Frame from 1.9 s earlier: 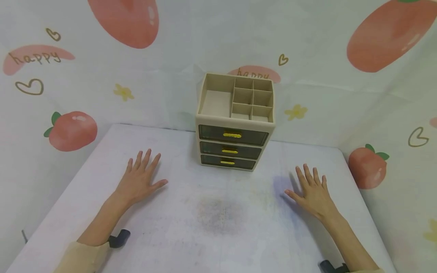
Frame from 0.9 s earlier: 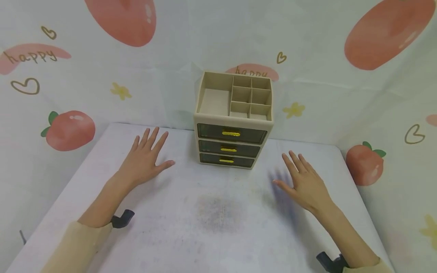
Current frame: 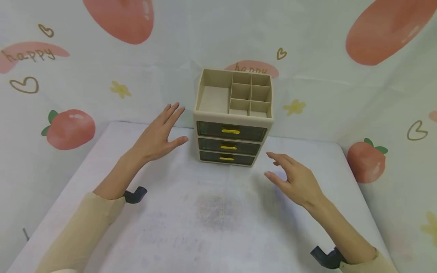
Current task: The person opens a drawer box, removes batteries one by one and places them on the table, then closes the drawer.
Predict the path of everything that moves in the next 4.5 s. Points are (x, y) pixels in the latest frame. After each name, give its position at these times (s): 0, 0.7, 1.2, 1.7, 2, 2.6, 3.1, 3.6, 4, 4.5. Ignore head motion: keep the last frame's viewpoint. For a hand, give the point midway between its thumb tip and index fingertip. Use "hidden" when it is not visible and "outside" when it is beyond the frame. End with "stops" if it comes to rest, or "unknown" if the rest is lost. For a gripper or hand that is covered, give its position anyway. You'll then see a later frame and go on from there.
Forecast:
left hand: (182, 123) (189, 110) (194, 104) (197, 99) (199, 99) stops
right hand: (266, 163) (250, 156) (242, 148) (234, 141) (230, 139) (226, 132) (225, 132) (226, 133) (227, 135) (227, 138)

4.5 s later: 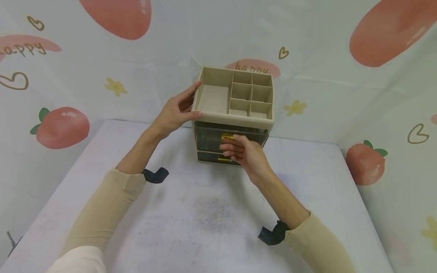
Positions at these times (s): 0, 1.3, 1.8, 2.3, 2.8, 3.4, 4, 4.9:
translucent drawer with gold handle: (231, 135) (229, 141) (229, 145) (229, 148) (229, 151) (228, 154) stops
right hand: (227, 140) (224, 152) (224, 157) (224, 162) (224, 169) (223, 175) (221, 179) (215, 199)

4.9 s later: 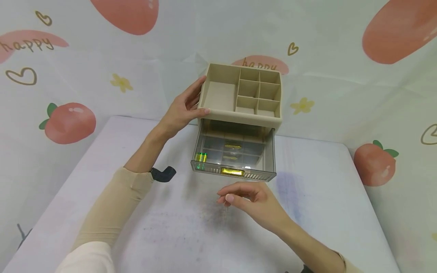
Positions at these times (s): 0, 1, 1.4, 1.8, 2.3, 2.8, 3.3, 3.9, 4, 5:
right hand: (221, 198) (222, 176) (222, 157) (219, 150) (214, 148) (209, 152) (204, 157) stops

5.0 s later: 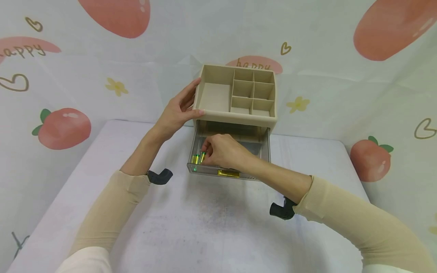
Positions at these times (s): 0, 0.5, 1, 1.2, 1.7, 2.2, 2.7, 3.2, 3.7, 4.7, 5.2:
green and yellow battery: (203, 158) (202, 157) (201, 156) (202, 154) (202, 151) (209, 145) (219, 138) (233, 134) (252, 131) (282, 134) (286, 139)
right hand: (201, 160) (200, 160) (200, 159) (200, 157) (200, 154) (206, 148) (216, 141) (230, 137) (251, 132) (280, 137) (284, 141)

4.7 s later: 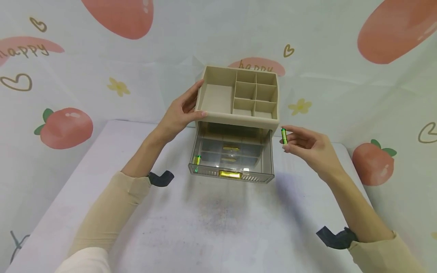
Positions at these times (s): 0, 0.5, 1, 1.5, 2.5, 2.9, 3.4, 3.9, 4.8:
green and yellow battery: (284, 136) (288, 142) (286, 150) (281, 155) (278, 162) (277, 164) stops
right hand: (283, 139) (287, 143) (286, 150) (281, 155) (279, 162) (277, 165) (275, 167) (274, 167) (278, 161)

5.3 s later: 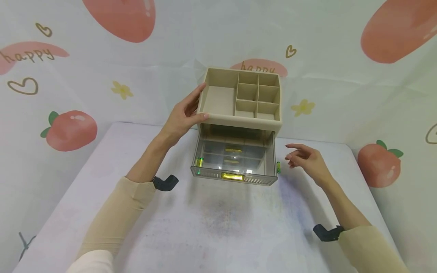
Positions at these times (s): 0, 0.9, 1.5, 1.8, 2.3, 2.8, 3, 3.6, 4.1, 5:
right hand: (286, 152) (292, 136) (279, 140) (265, 143) (244, 148) (229, 151) (225, 154) (213, 159) (207, 159) (202, 164)

